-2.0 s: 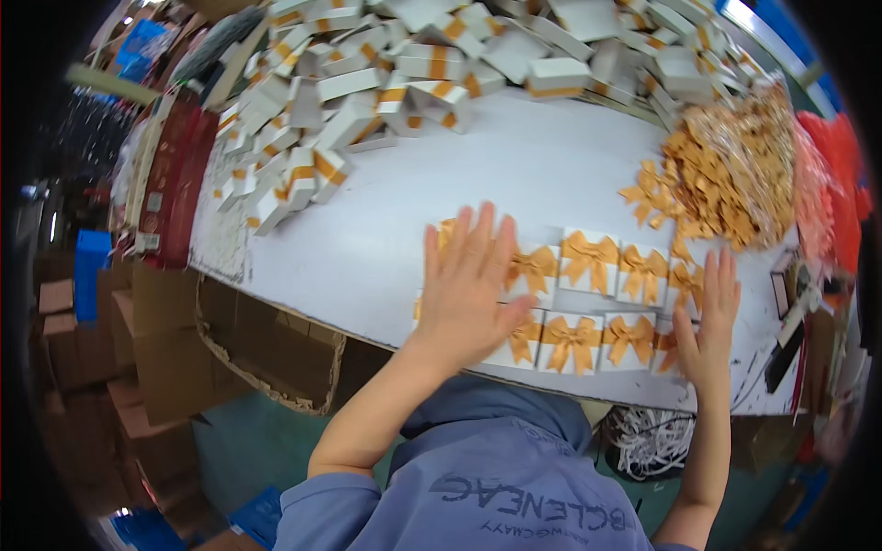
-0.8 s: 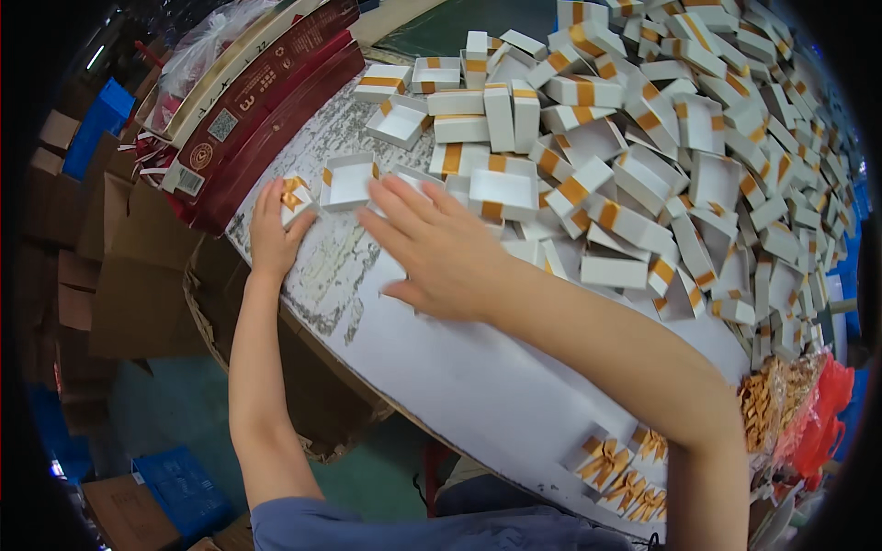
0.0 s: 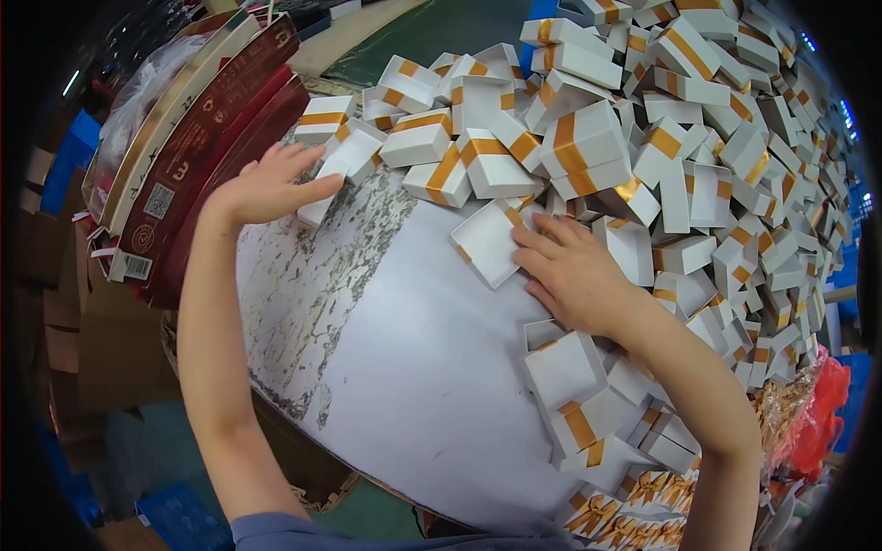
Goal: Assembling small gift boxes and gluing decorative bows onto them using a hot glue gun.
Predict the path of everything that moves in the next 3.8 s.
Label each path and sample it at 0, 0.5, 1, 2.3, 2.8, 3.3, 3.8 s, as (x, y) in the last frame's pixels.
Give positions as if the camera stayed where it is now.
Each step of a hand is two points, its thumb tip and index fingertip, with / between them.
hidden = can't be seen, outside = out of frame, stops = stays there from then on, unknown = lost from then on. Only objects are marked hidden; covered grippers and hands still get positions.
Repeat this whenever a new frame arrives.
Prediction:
batch of white lids with gold bows: (637, 512) (637, 512) (637, 512) (637, 512) (641, 508) (650, 512) (491, 491)
heap of white striped lids: (606, 179) (616, 206) (693, 350) stops
open brown cardboard carton: (281, 445) (281, 445) (281, 445) (281, 445) (303, 454) outside outside
left hand: (334, 190)/(311, 150) (420, 126)/(389, 112) (506, 374)/(551, 325) (398, 476)/(362, 462) (387, 492)/(382, 491) (590, 495)/(622, 467) (506, 517)/(517, 476)
right hand: (538, 287)/(524, 258) (555, 396)/(537, 363) (634, 454)/(639, 428) (691, 505)/(711, 484) (686, 508)/(706, 484) (682, 516)/(707, 488) (540, 533)/(580, 502)

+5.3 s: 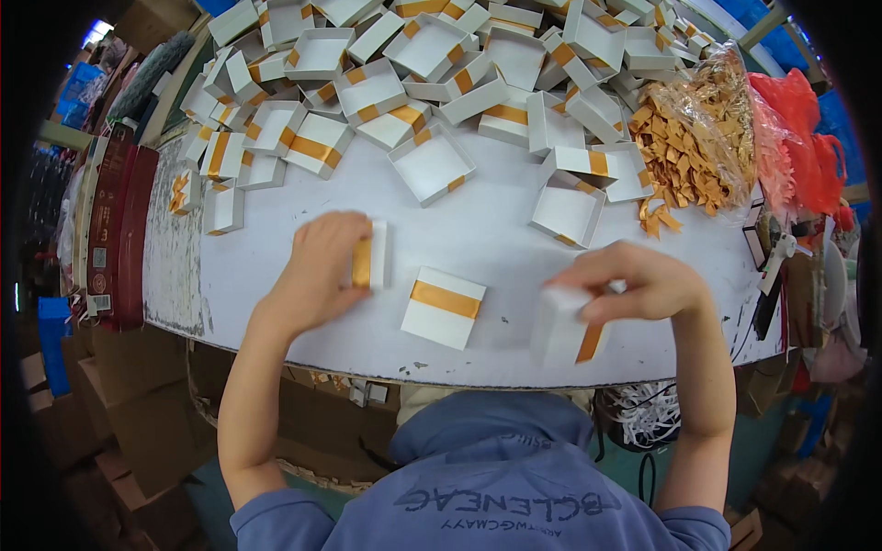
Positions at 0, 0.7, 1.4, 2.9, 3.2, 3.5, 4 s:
white lid with gold stripe: hidden hidden hidden (421, 339) (421, 341) (403, 334) (389, 338)
white lid with gold stripe: (362, 255) (480, 319) (435, 327) (458, 336) stops
white lid with gold stripe: (572, 325) (647, 305) (658, 323) (587, 336) stops
white lid with gold stripe: hidden (578, 170) (578, 170) (611, 184) (612, 225) (617, 224) (610, 227)
white lid with gold stripe: hidden hidden hidden (451, 228) (429, 217) (429, 217) (443, 227)
left hand: (360, 283)/(364, 229) (453, 362)/(454, 292) (404, 366)/(417, 295) (483, 283)/(492, 183) (414, 402)/(424, 321) (413, 365)/(376, 300) (464, 273)/(478, 196)
right hand: (584, 326)/(554, 293) (666, 271)/(658, 277) (646, 340)/(681, 282) (633, 206)/(633, 196) (647, 212)/(652, 200) (515, 279)/(522, 217) (598, 253)/(613, 206)

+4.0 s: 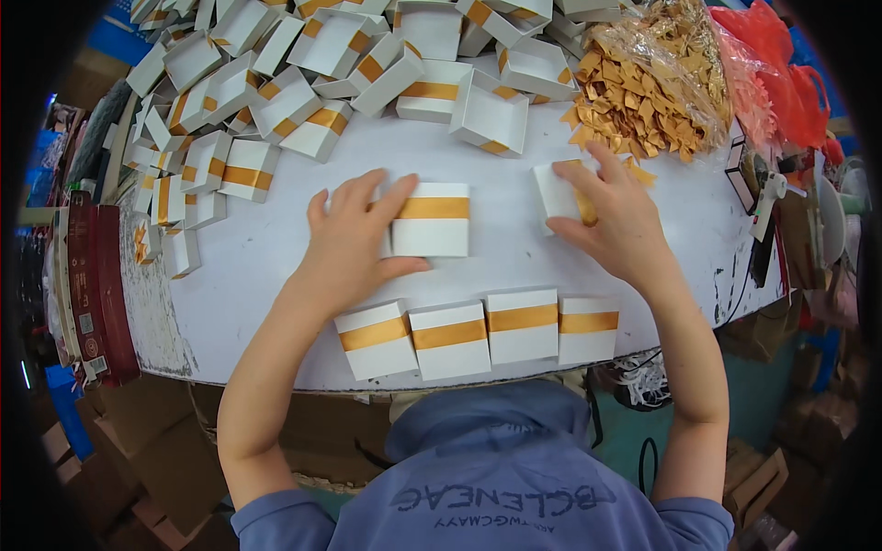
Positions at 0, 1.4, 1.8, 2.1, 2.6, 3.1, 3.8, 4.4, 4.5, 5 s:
white lid with gold stripe: (431, 219) (618, 316) stops
white lid with gold stripe: (565, 196) (672, 297) stops
white lid with gold stripe: (317, 129) (317, 129) (323, 121) (314, 135) (285, 201) (293, 262) (332, 239) (320, 241) stops
white lid with gold stripe: (384, 227) (387, 239) (359, 235) (359, 235) (359, 235) (359, 235) (382, 232) (382, 228) (382, 228) (385, 234)
white lid with gold stripe: (489, 113) (493, 146) (504, 176) (504, 176) (472, 164) (429, 195) (429, 195) (420, 211) (417, 210) (447, 225)
white lid with gold stripe: (431, 91) (431, 91) (434, 96) (536, 119) (618, 198) (568, 192) (524, 193) (535, 205) stops
white lid with gold stripe: hidden hidden hidden hidden hidden (553, 74) (526, 66) (607, 194) (584, 206) (590, 209)
left hand: (417, 270)/(414, 188) (413, 265)/(378, 179) (333, 155)/(309, 127) (323, 172)/(303, 137) (305, 230)/(271, 153) (330, 300)/(275, 218) (362, 278)/(344, 204) (514, 251)/(520, 170) (507, 254)/(518, 174) (338, 283)/(317, 200)
right hand: (560, 224)/(569, 170) (505, 182)/(499, 148) (455, 115)/(460, 82) (542, 175)/(565, 112) (474, 230)/(474, 154) (574, 228)/(573, 158) (503, 91)/(520, 47) (653, 207)/(638, 201) (631, 212)/(625, 201) (602, 237)/(599, 188)

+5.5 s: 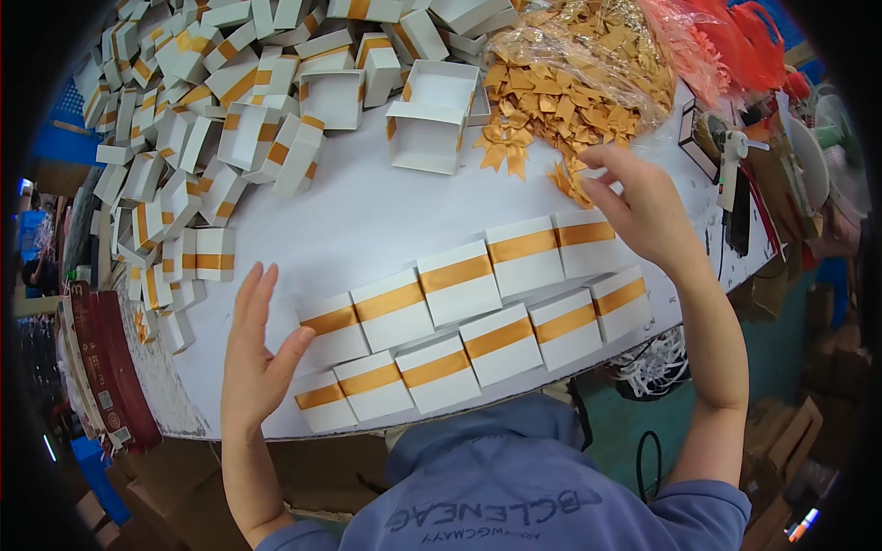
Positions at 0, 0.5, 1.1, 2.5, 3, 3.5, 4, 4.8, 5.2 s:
hot glue gun: (732, 161) (732, 161) (732, 161) (732, 161) (731, 153) (759, 213) (376, 369) (375, 343) (361, 376)
white lid with gold stripe: (324, 404) (324, 404) (324, 404) (365, 407) (378, 405) (363, 405) (350, 404) stops
white lid with gold stripe: (566, 328) (566, 328) (566, 328) (589, 306) stops
white lid with gold stripe: (586, 244) (586, 244) (586, 244) (613, 213) stops
white lid with gold stripe: (425, 138) (400, 130) (297, 264) (327, 351) (370, 319) (319, 351) (338, 352) stops
left hand: (310, 340)/(282, 274) (335, 326)/(289, 252) (321, 309)/(282, 223) (348, 387)/(323, 343) (357, 371)/(330, 317) (430, 423)/(396, 358) (347, 374)/(294, 330) (347, 379)/(295, 343) (354, 381)/(315, 355)
right hand: (590, 189)/(584, 161) (456, 143)/(442, 138) (398, 295)/(360, 261) (588, 289)/(603, 237) (714, 170)/(729, 159) (732, 226)/(732, 226) (447, 407)/(433, 366) (454, 390)/(434, 367) (431, 403)/(425, 375)

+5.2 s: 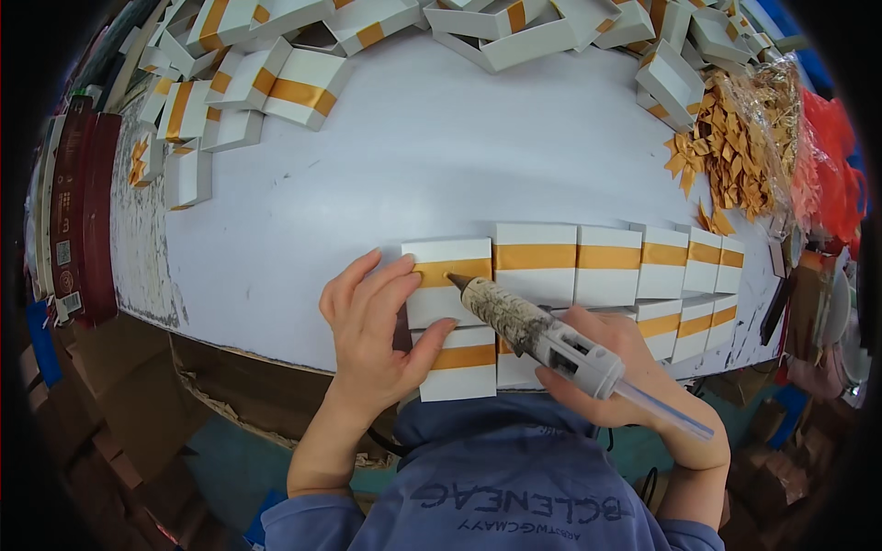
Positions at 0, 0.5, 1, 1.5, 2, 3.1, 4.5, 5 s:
hot glue gun: (544, 340) (620, 325) (672, 325) (711, 330) (752, 332) (540, 402) (673, 382) (694, 387)
left hand: (439, 323)/(415, 278) (514, 372)/(504, 330) (563, 382)/(561, 335) (614, 374)/(617, 330) (657, 365)/(671, 322) (453, 419)/(451, 410) (597, 399)/(596, 389) (626, 390)/(640, 377)
right hand: (551, 380)/(553, 347) (608, 372)/(610, 349) (653, 369)/(648, 349) (682, 369)/(683, 346) (726, 362)/(724, 329) (529, 438)/(532, 413) (646, 414)/(646, 386) (673, 411)/(678, 383)

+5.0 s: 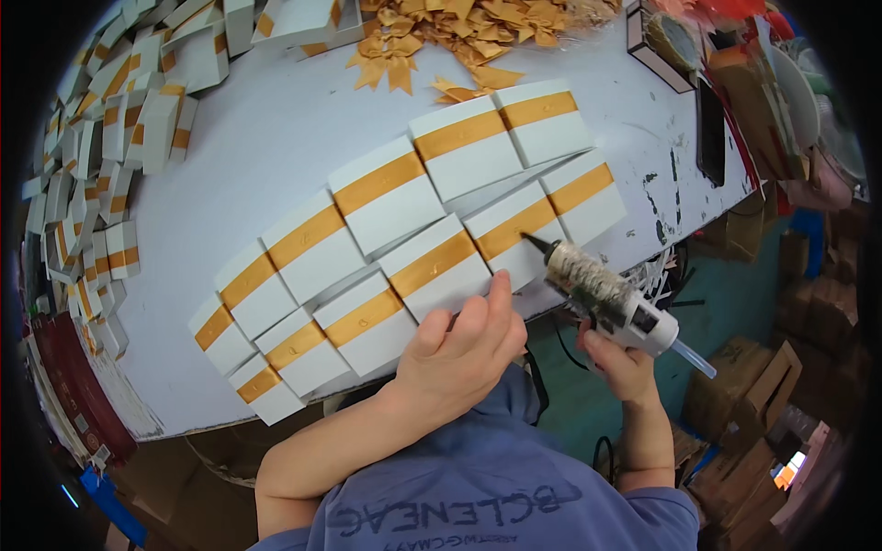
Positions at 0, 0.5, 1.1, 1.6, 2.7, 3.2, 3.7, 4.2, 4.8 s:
hot glue gun: (609, 296) (650, 261) (707, 62) (699, 68) stops
gold ribbon bow: (384, 62) (384, 62) (384, 62) (285, 132) (225, 334) (230, 324) (213, 329) (197, 334) hidden
gold ribbon bow: hidden hidden hidden hidden (269, 103) (367, 52) (180, 206) (205, 315) (225, 294)
left hand: (501, 342)/(497, 324) (550, 314)/(562, 275) (430, 385)/(412, 361) (239, 255)/(213, 248) (229, 347)/(215, 330) (219, 352)/(216, 322) (248, 190)/(227, 203) (249, 309)/(239, 277) (252, 317)/(254, 278)
right hand: (587, 341)/(587, 299) (639, 297)/(628, 275) (676, 68)/(716, 70) (315, 122)/(317, 110) (232, 308)/(239, 298) (391, 43)/(397, 37) (271, 181)/(265, 147) (261, 267)/(277, 264) (367, 77)/(378, 56)

